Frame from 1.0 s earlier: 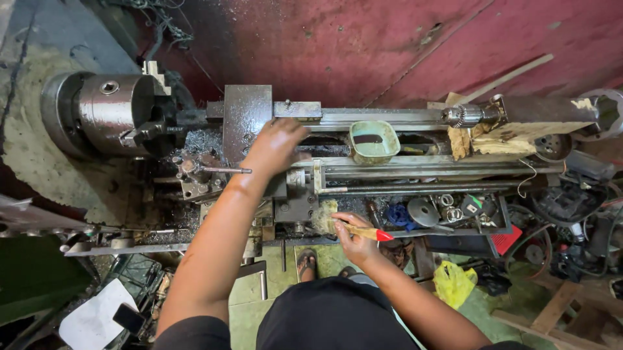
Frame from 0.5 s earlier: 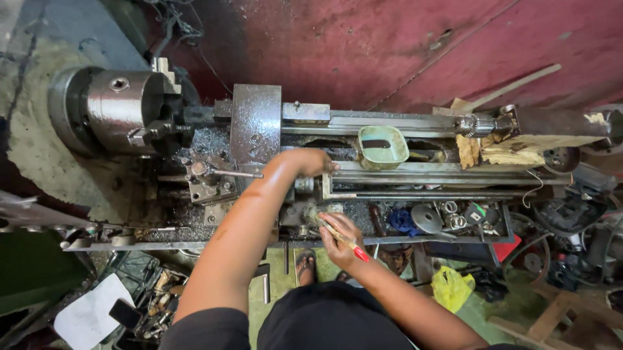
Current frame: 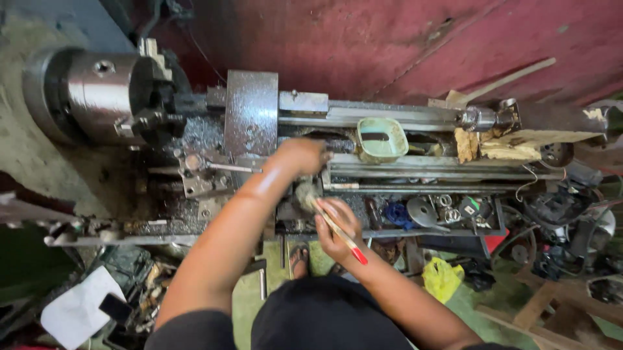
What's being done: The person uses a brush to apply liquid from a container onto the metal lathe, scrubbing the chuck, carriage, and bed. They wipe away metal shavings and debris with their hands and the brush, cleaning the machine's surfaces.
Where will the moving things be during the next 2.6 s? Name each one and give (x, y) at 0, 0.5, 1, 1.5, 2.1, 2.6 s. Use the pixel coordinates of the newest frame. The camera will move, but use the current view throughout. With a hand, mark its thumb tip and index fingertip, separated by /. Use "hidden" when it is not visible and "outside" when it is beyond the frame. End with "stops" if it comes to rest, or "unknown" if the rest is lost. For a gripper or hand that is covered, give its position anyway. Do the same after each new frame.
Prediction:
wooden paintbrush with red tip: (334, 227) (349, 227) (324, 224) (344, 232) (329, 219) (328, 219)
metal lathe slide crank handle: (330, 181) (330, 181) (330, 181) (337, 184) (335, 174) (333, 167)
left hand: (332, 156)/(322, 155) (310, 199)/(315, 152) (299, 159)/(300, 147) (332, 197)/(327, 179) (344, 167)/(330, 171) (336, 174)/(317, 173)
right hand: (316, 218)/(318, 203) (335, 221)/(335, 208) (312, 213)/(310, 205) (328, 225)/(326, 215) (317, 214)/(316, 204) (319, 208)/(321, 193)

